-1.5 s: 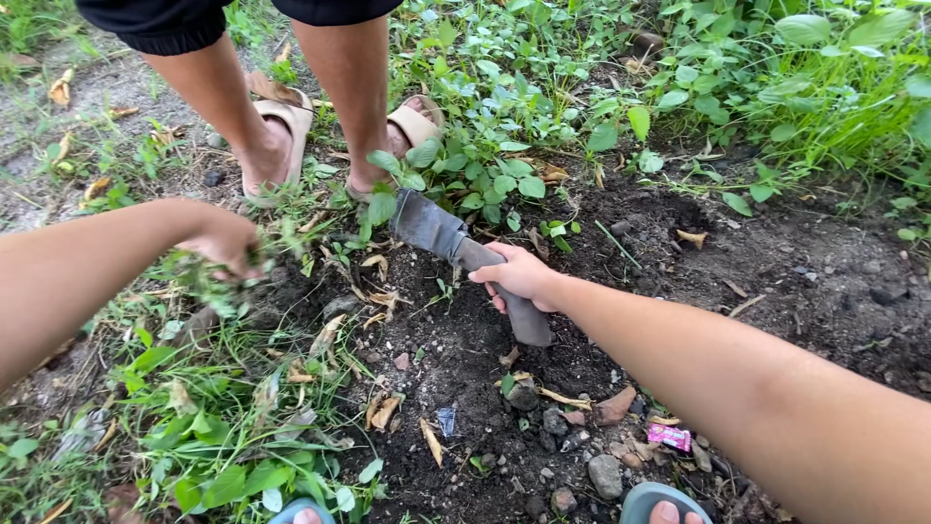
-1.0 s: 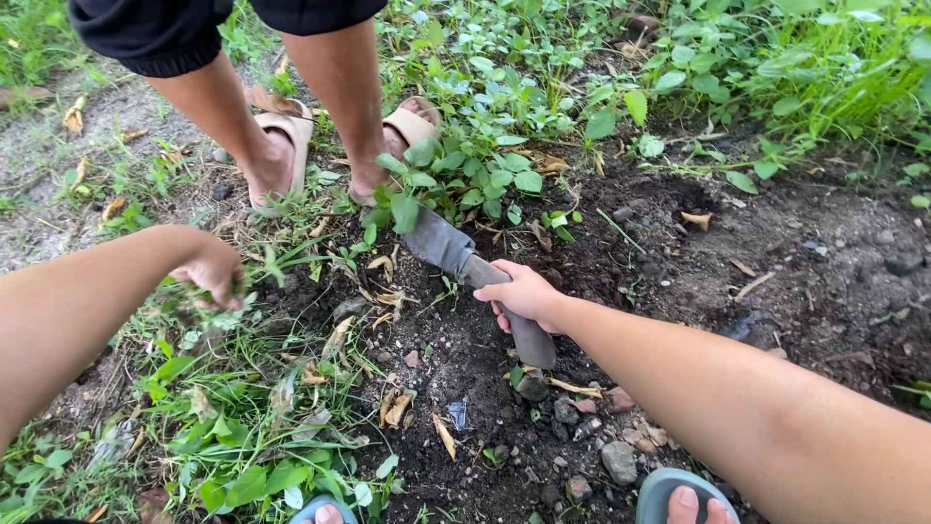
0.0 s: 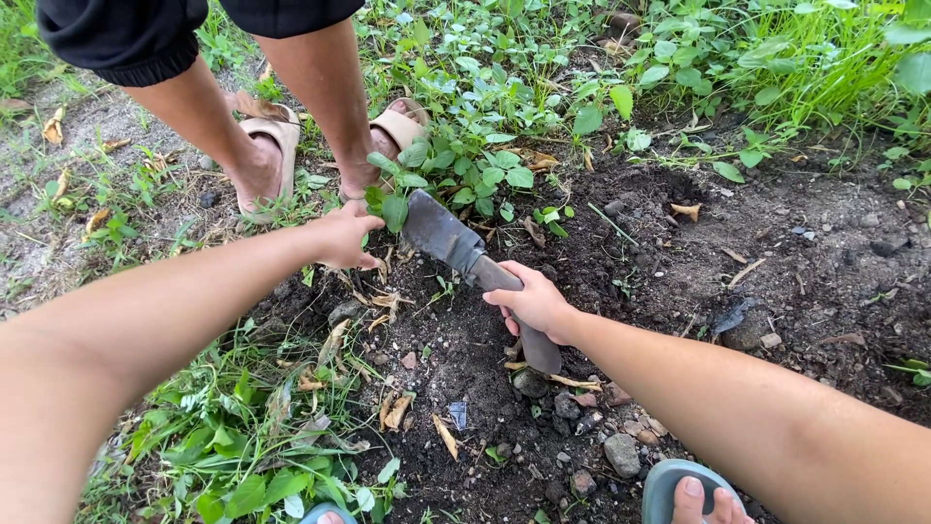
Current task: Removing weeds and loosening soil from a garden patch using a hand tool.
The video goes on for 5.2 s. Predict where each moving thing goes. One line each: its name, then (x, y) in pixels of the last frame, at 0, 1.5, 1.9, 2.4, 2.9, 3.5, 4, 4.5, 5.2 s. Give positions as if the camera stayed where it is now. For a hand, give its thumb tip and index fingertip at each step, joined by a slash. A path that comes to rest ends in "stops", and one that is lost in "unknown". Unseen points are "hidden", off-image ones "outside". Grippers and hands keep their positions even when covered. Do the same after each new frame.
broad-bladed garden knife with wooden handle: (482, 268) (547, 235) (547, 242) (547, 242) (553, 247) (526, 251) stops
bunch of broad-leaved weeds and grass: (390, 199) (390, 107) (392, 156) (411, 184) (366, 158) (340, 78) (389, 228) (389, 229) (368, 251)
left hand: (375, 271)/(382, 230) (395, 91)/(378, 91) (388, 151)/(380, 160) (413, 210)/(410, 192) (373, 183)/(362, 168) (347, 84)/(328, 84) (393, 262)/(384, 258) (393, 251)/(385, 241) (362, 272)/(359, 251)
right hand: (486, 298)/(482, 277) (538, 264)/(545, 253) (537, 269)/(546, 254) (540, 270)/(547, 253) (546, 273)/(552, 256) (527, 279)/(530, 258) (526, 282)/(528, 261) stops

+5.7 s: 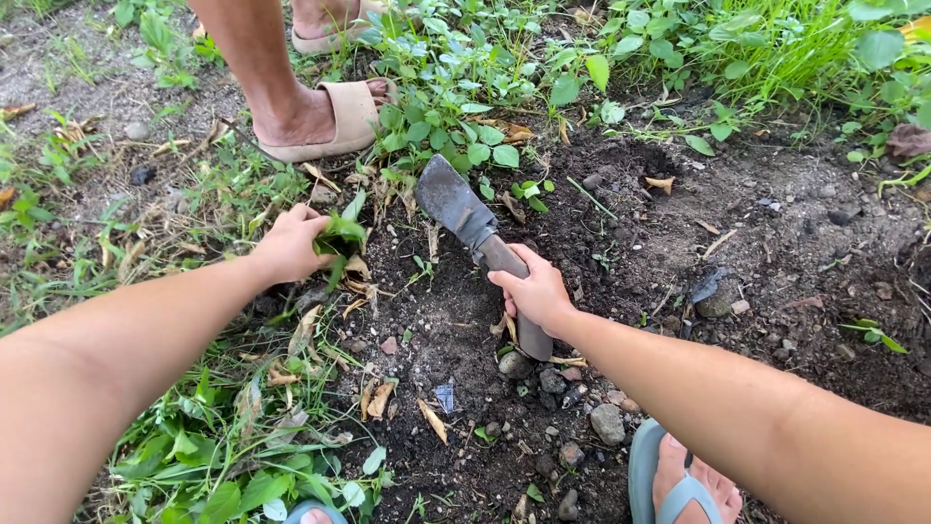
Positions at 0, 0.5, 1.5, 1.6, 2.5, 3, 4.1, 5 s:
broad-bladed garden knife with wooden handle: (490, 246) (482, 248) (406, 249) stops
bunch of broad-leaved weeds and grass: (339, 237) (193, 135) (278, 191) (268, 191) (247, 184) (268, 188) (295, 203) (222, 146)
left hand: (335, 261)/(327, 231) (215, 145)/(205, 145) (291, 216)/(285, 207) (286, 218)/(278, 212) (254, 227)/(239, 193) (255, 216)/(257, 202) (295, 227)/(285, 210) (223, 172)/(221, 161)
right hand: (491, 276)/(492, 252) (486, 281)/(484, 254) (417, 270)/(410, 253) (418, 268)/(412, 255) (416, 263)/(416, 261) (415, 260)/(418, 258) stops

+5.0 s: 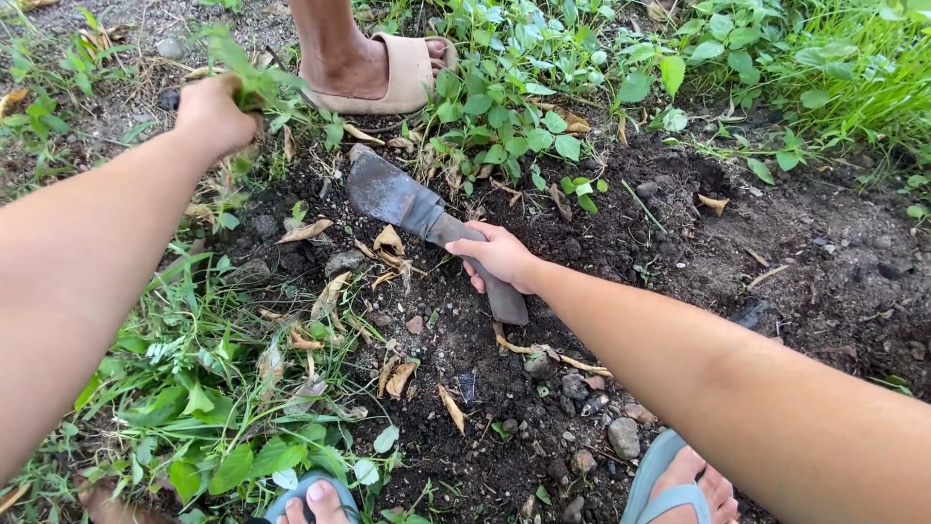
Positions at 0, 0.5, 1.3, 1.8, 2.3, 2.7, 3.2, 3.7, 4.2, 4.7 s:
broad-bladed garden knife with wooden handle: (444, 229) (438, 244) stops
bunch of broad-leaved weeds and grass: (256, 87) (343, 111) (266, 59) (294, 138) (297, 115) (287, 112) (268, 109) (272, 145) (295, 161) (228, 110)
left hand: (253, 116)/(252, 104) (351, 138)/(334, 121) (287, 76)/(279, 86) (295, 178)/(292, 130) (274, 146)/(273, 118) (264, 145)/(262, 124) (248, 116)/(246, 109) (234, 175)/(244, 163) (277, 189)/(282, 163) (244, 113)/(235, 118)

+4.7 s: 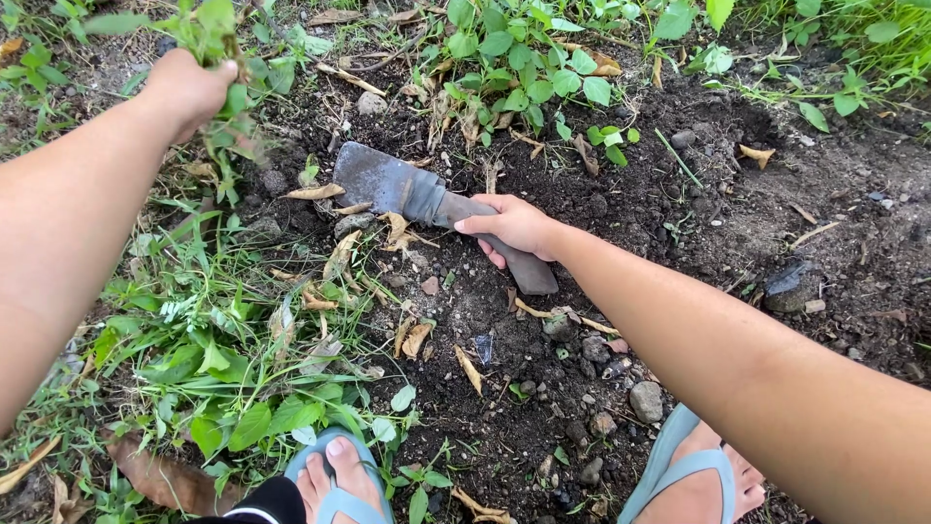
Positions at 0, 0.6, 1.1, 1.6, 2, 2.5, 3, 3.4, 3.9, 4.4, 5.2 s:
broad-bladed garden knife with wooden handle: (448, 208) (445, 212) (356, 209) (357, 208) (345, 205) (364, 186) (411, 182) (346, 219) (328, 211) (355, 205) (371, 218)
bunch of broad-leaved weeds and grass: (218, 65) (288, 123) (283, 125) (277, 103) (259, 97) (132, 65) (201, 121) (236, 135) (148, 101) (159, 144) (138, 359)
left hand: (236, 69)/(226, 74) (255, 151)/(260, 127) (254, 153)/(267, 119) (252, 138)/(258, 103) (233, 127)/(236, 103) (144, 47)/(153, 51) (199, 150)/(207, 133) (229, 164)/(236, 139) (228, 118)/(231, 125) (190, 161)/(190, 161) (73, 389)/(70, 365)
right hand: (459, 225)/(462, 225) (457, 229)/(464, 230) (348, 217)/(355, 226) (361, 224)/(372, 219) (339, 209)/(347, 218) (372, 213)/(379, 194) (419, 198)/(418, 180) (347, 218)/(358, 231) (334, 227)/(339, 210) (373, 220)/(370, 206) (387, 233)/(385, 218)

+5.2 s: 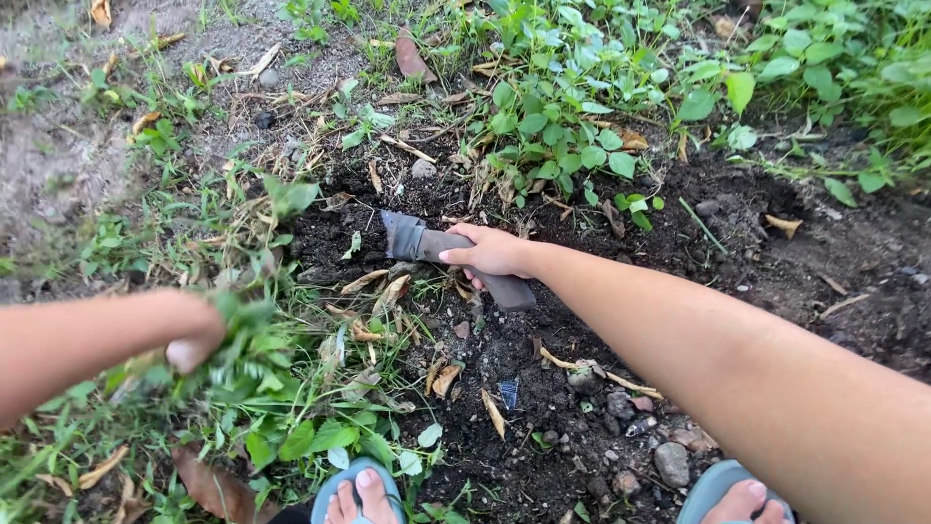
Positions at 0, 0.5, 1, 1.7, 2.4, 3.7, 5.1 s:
broad-bladed garden knife with wooden handle: (429, 245) (428, 243) (460, 236) (458, 235) (456, 239) (602, 242) (685, 227)
bunch of broad-leaved weeds and grass: (240, 342) (328, 334) stops
clump of leafy weeds with roots: hidden (498, 160) (498, 160) (498, 160) (512, 148) (476, 85) (546, 188)
left hand: (176, 371)/(175, 352) (352, 198)/(359, 187) (392, 136)/(378, 106) (507, 183)/(503, 147) (514, 167)/(511, 154) (472, 78)/(476, 82) (545, 213)/(543, 194)
right hand: (442, 258)/(441, 247) (451, 266)/(443, 233) (478, 254)/(476, 226) (474, 254)/(473, 224) (471, 256)/(472, 224) (614, 270)/(613, 247) (715, 240)/(700, 224)

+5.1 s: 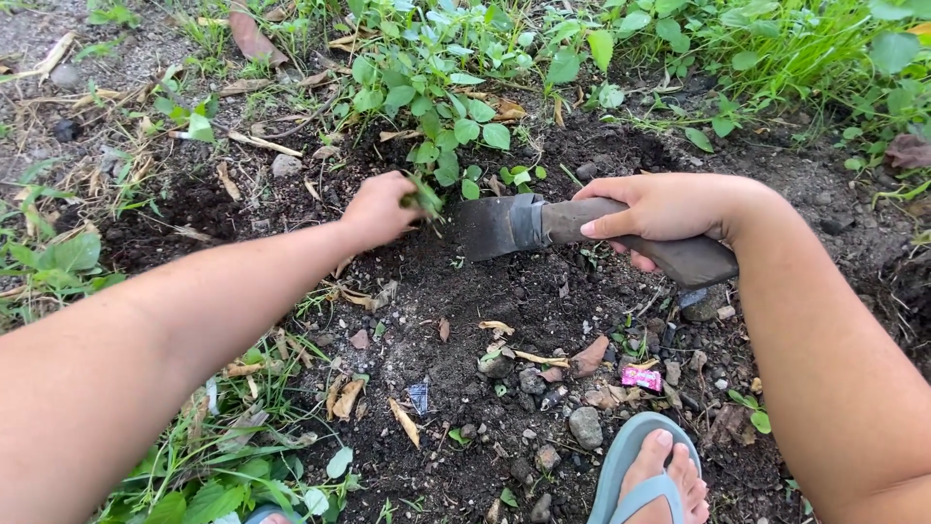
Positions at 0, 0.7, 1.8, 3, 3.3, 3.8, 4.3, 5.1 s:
broad-bladed garden knife with wooden handle: (556, 223) (544, 239) (533, 223) (525, 217) (498, 211) (503, 214) (472, 214) (448, 204)
clump of leafy weeds with roots: (422, 196) (452, 182) (397, 136) (387, 93) (422, 119) (408, 102) (411, 89) (392, 92)
left hand: (430, 219)/(425, 199) (456, 205)/(449, 174) (397, 106)/(403, 111) (405, 110)/(399, 98) (432, 156)/(432, 119) (414, 118)/(401, 113) (416, 112)/(406, 102) (394, 109)/(391, 109)
right hand: (582, 234)/(570, 217) (560, 242)/(557, 247) (545, 229)/(539, 217) (536, 239)/(530, 198) (500, 211)/(505, 210) (502, 234)/(508, 198) (473, 222)/(480, 212) (441, 207)/(455, 202)

